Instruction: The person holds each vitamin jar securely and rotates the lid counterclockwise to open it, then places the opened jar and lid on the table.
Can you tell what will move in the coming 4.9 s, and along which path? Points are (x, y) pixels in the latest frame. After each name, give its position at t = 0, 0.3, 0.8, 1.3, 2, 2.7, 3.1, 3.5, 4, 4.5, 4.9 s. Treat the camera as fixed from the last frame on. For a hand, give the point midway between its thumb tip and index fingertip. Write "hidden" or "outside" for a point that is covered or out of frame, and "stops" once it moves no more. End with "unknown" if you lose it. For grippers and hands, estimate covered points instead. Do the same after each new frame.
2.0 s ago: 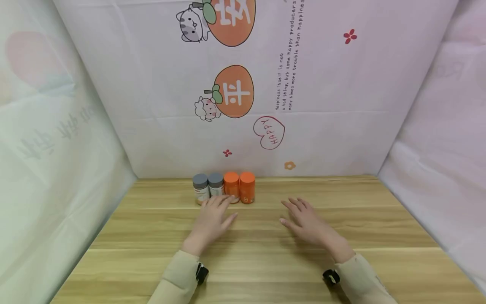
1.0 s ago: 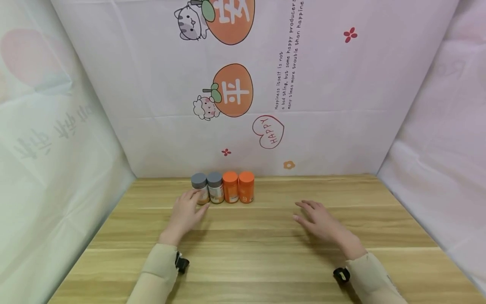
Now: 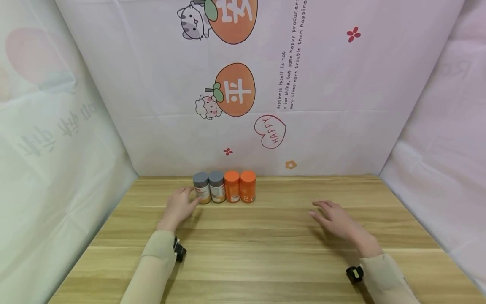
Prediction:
gray vitamin jar with white label: (203, 193) (203, 193) (202, 193) (202, 193) (202, 194) (202, 196) (208, 196) (215, 197) (226, 199) (234, 200) (239, 202)
gray lid with orange inside: (200, 178) (200, 178) (200, 178) (200, 178) (200, 180) (204, 182) (213, 184) (221, 186) (233, 188) (242, 191) (249, 194)
left hand: (202, 192) (203, 191) (207, 191) (208, 190) (208, 193) (208, 197) (214, 198) (221, 199) (230, 202) (238, 203) (245, 206)
right hand: (317, 207) (321, 208) (326, 208) (328, 208) (323, 208) unknown

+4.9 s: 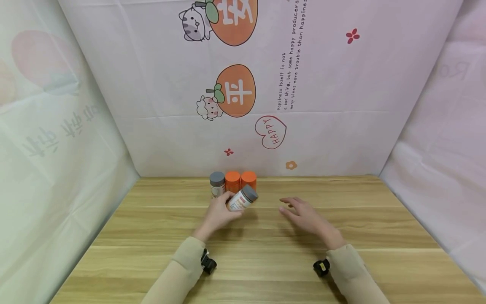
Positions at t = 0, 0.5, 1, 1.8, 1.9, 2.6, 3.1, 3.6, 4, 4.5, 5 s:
gray vitamin jar with white label: (240, 201) (247, 204) (253, 208) (259, 212) (259, 212) (261, 214) (262, 216) stops
gray lid with orange inside: (249, 193) (257, 197) (265, 201) (272, 205) (272, 205) (274, 207) (274, 209) stops
left hand: (245, 206) (251, 208) (258, 212) (263, 216) (263, 217) (266, 218) (265, 222) stops
right hand: (284, 204) (279, 203) (273, 201) (270, 202) (271, 203) stops

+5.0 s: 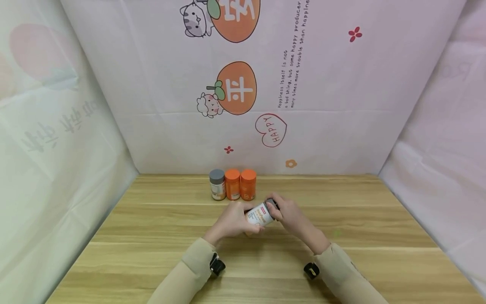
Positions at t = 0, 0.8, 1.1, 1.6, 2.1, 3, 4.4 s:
right hand: (271, 205) (273, 202) (276, 201) (275, 205) (275, 205) (273, 208) (277, 214)

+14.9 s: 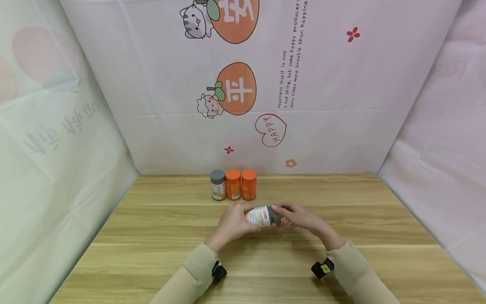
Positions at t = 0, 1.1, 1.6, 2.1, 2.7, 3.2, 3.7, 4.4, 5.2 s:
gray vitamin jar with white label: (260, 216) (258, 214) (258, 213) (256, 210) (253, 208) (247, 208) (242, 207) (234, 204) (222, 201)
gray lid with orange inside: (276, 215) (276, 212) (279, 210) (282, 211) (287, 209) (292, 208) (296, 208) (304, 208) (312, 206)
left hand: (265, 218) (263, 217) (263, 216) (262, 215) (258, 214) (253, 213) (250, 211) (242, 209) (230, 205)
right hand: (278, 209) (279, 209) (281, 209) (284, 209) (290, 210) (294, 210) (297, 209) (305, 209) (312, 206)

